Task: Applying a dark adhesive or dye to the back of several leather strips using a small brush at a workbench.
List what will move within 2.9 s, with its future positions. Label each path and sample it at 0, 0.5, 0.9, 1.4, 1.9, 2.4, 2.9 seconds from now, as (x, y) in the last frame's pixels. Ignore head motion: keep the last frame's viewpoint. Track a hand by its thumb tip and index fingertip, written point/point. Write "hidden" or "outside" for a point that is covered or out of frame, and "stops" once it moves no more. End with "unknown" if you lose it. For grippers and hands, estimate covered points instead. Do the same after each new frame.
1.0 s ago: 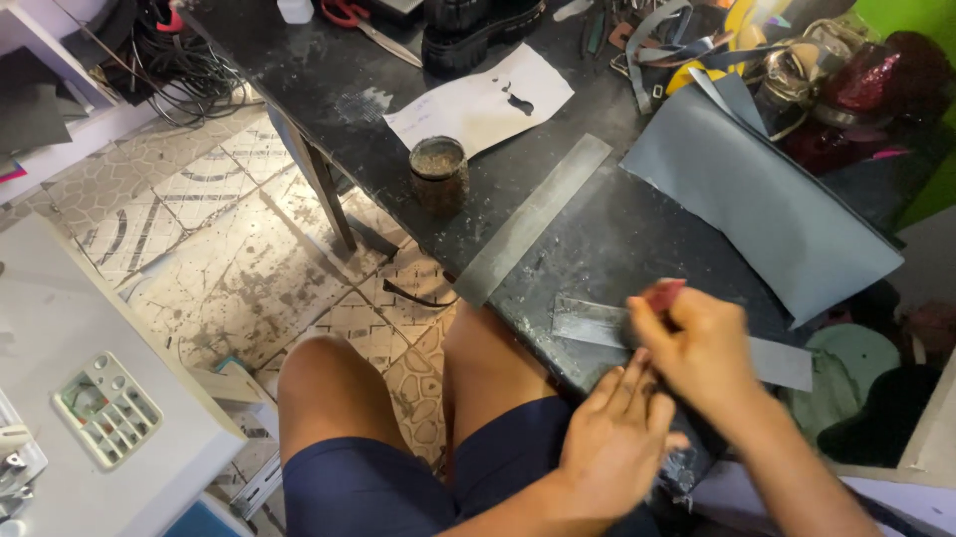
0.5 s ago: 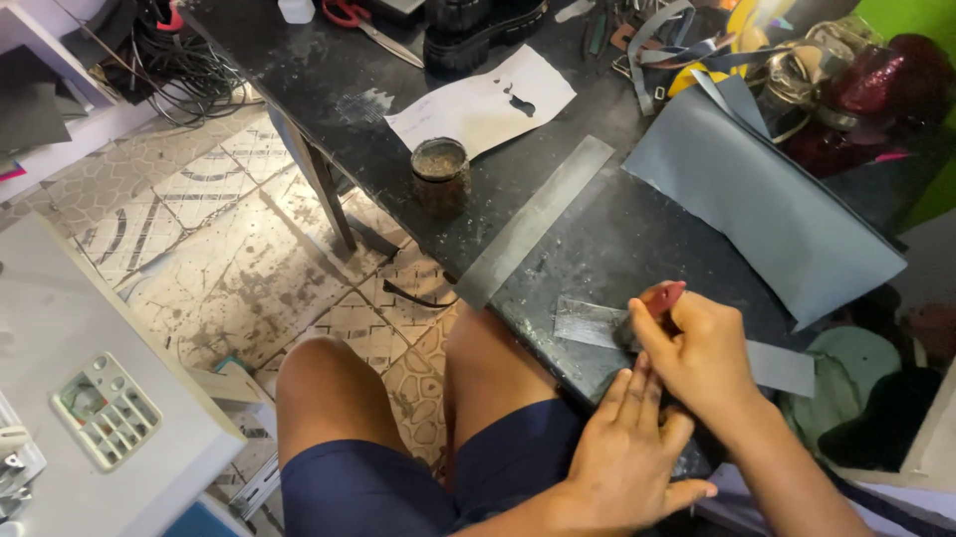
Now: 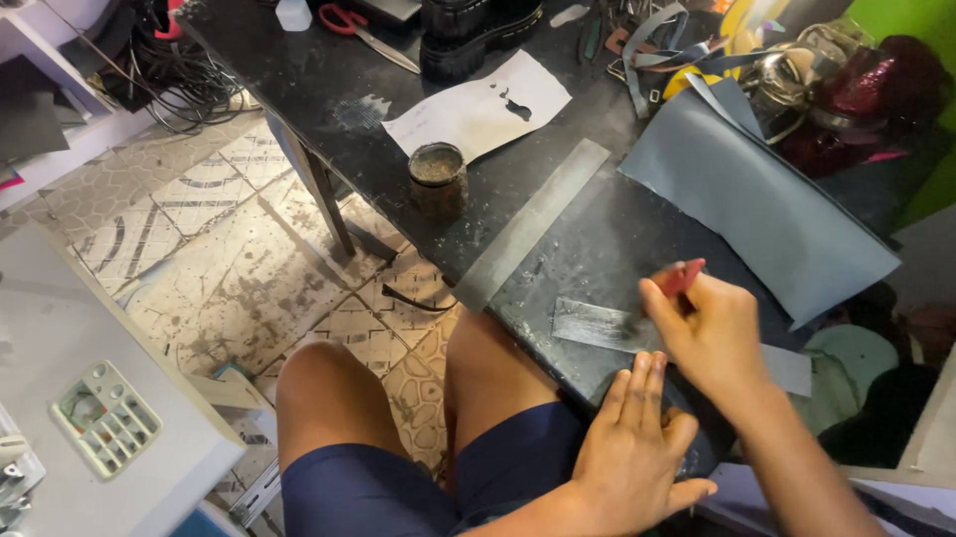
small red-handled brush: (669, 286) (657, 265) (656, 270) (689, 271) (716, 287) (794, 320) (820, 340)
left hand: (708, 491)/(661, 413) (707, 493)/(656, 415) (707, 488)/(657, 410) (707, 488)/(655, 411) (705, 492)/(658, 411) (707, 471)/(655, 387) (596, 373)/(589, 362)
right hand: (639, 287)/(651, 293) (628, 269)/(640, 278) (629, 269)/(639, 279) (661, 267)/(665, 273) (692, 284)/(692, 293) (769, 309)/(764, 313) (840, 331)/(808, 338)

